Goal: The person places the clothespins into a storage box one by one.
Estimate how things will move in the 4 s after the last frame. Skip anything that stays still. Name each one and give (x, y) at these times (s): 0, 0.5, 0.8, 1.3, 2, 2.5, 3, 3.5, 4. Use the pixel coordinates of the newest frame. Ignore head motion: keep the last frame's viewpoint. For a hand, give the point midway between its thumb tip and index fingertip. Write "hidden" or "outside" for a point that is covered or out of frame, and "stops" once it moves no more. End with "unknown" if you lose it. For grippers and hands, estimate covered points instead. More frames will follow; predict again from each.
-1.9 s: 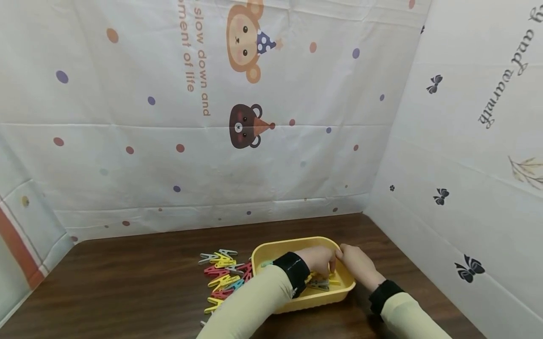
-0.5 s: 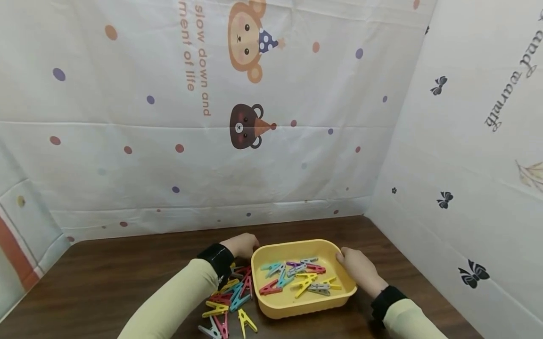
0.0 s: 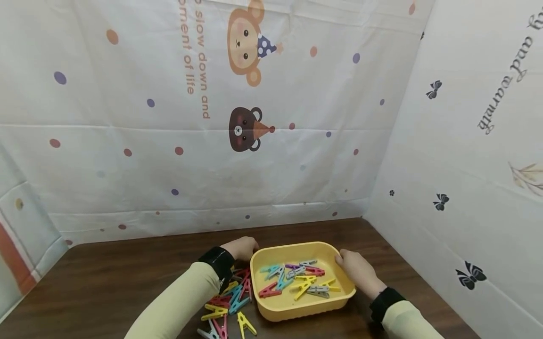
pale blue clothespin: hidden hidden hidden hidden (278, 213) (327, 261) (320, 260) (314, 260) (308, 260)
left hand: (258, 263) (259, 261) (261, 262) (252, 255) (275, 217) (321, 263) unknown

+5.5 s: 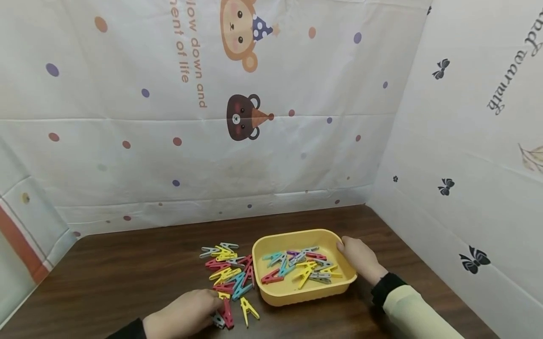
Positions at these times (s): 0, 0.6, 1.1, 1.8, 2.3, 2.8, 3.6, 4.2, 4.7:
gray clothespin: (218, 320) (216, 313) (260, 258) (283, 267) (296, 273) (292, 270) stops
left hand: (219, 326) (217, 315) (264, 266) (297, 272) (296, 277) (292, 263) (217, 292) (217, 304) (213, 305)

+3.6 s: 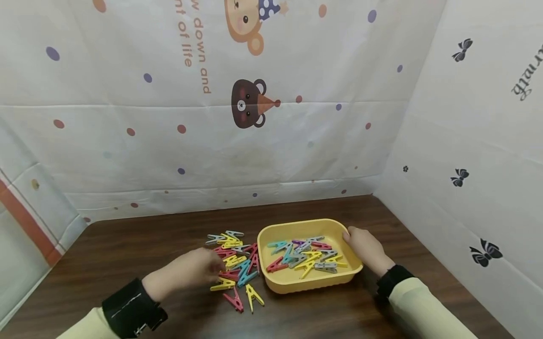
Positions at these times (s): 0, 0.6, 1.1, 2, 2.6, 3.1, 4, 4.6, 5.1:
yellow clothespin: (223, 284) (225, 285) (222, 288) (221, 283) (257, 233) (299, 267) (295, 272) stops
left hand: (223, 281) (223, 293) (219, 293) (217, 285) (258, 239) (294, 272) (286, 260) (242, 289) (238, 305)

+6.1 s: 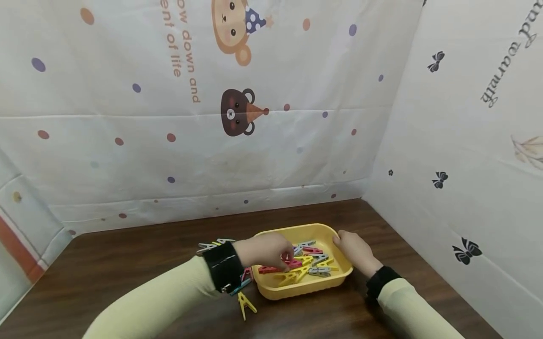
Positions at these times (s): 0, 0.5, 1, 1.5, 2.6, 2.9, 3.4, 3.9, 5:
red clothespin: (291, 263) (294, 272) (298, 280) stops
yellow clothespin: (245, 304) (245, 304) (245, 304) (245, 304) (248, 309) (251, 314) (273, 269) (275, 270) (272, 273)

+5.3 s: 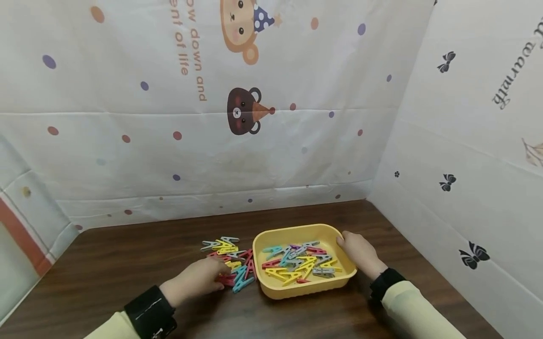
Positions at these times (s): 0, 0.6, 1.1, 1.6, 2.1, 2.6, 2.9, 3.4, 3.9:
red clothespin: (227, 280) (225, 267) (273, 250) (273, 261) stops
left hand: (227, 287) (230, 277) (275, 257) (272, 256) (272, 258) (273, 257) (272, 246) (218, 244) (206, 246)

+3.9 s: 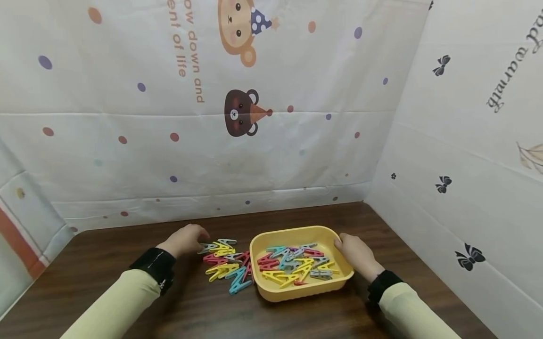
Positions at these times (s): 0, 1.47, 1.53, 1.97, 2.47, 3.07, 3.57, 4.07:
gray clothespin: (208, 248) (274, 282) (274, 283) (282, 281) stops
pale blue clothespin: (227, 242) (227, 242) (227, 242) (227, 242) (227, 242) (227, 242) (233, 244) (259, 224)
left hand: (204, 248) (272, 282) (273, 282) (280, 284) (278, 261) (227, 243) (233, 244) (261, 231)

